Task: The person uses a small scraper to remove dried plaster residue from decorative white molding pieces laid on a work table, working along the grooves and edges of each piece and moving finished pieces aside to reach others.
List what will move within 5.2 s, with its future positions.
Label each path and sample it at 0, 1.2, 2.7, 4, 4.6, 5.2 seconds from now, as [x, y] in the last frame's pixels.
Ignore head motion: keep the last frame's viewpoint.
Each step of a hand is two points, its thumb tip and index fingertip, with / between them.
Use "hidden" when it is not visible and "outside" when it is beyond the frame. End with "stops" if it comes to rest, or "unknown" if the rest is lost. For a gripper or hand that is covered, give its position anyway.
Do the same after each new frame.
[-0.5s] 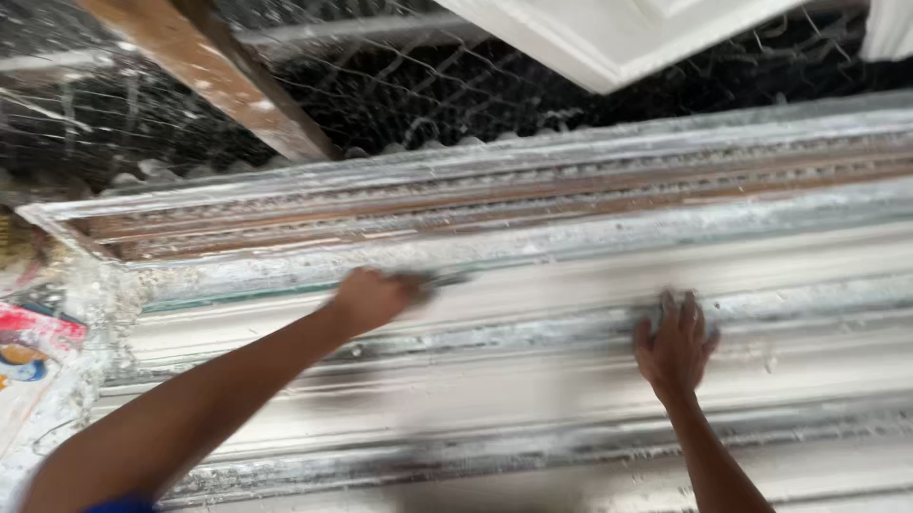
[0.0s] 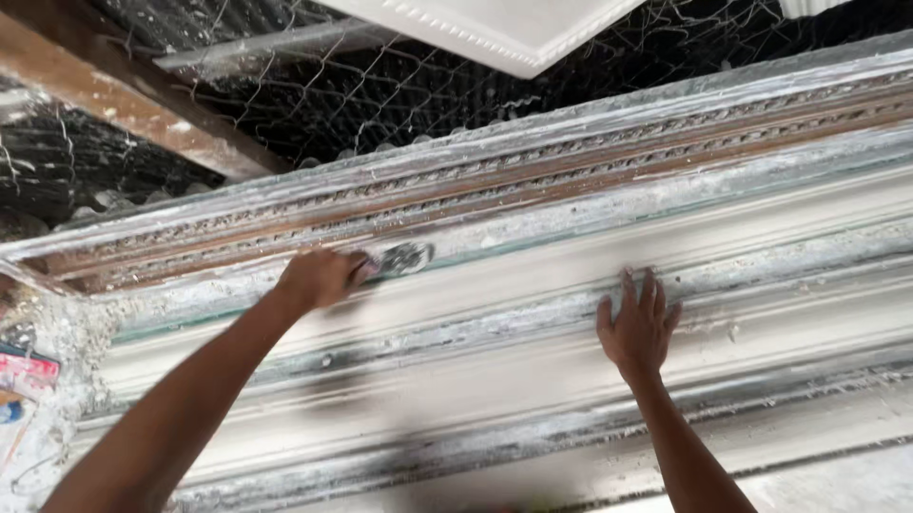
small metal scraper: [398, 261] [521, 246] [504, 237] [831, 162] outside outside
left hand: [382, 277]/[381, 263] [477, 268]/[501, 244] [493, 242]/[488, 228] [799, 172]/[809, 160] [902, 167]/[898, 163] [904, 163]/[890, 162]
right hand: [606, 298]/[627, 269] [786, 195]/[789, 169] [835, 263]/[853, 230] [879, 266]/[894, 232] outside outside

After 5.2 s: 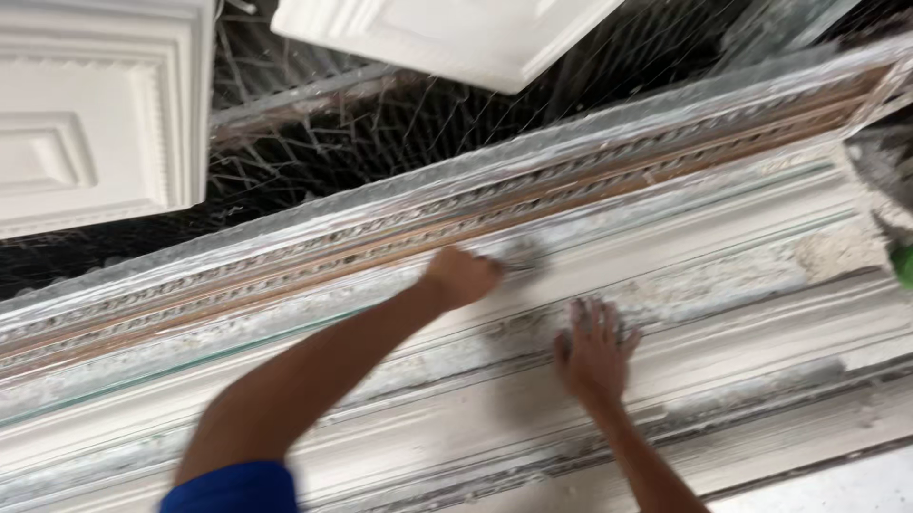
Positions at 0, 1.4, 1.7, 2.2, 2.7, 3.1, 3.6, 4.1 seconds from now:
small metal scraper: [518, 261] [544, 275] [478, 295] [562, 269] [666, 237] [645, 237] [618, 237] [672, 225]
left hand: [481, 277]/[476, 274] [502, 296]/[506, 278] [439, 316]/[458, 291] [526, 286]/[528, 272] [628, 255]/[625, 257] [723, 254]/[718, 252] [595, 244]/[600, 235] [651, 232]/[661, 221]
right hand: [561, 334]/[578, 301] [814, 257]/[851, 233] [765, 275]/[787, 242] [732, 284]/[758, 249] [743, 287]/[763, 249] [741, 290]/[769, 252] [732, 291]/[754, 254] [719, 288]/[747, 251]

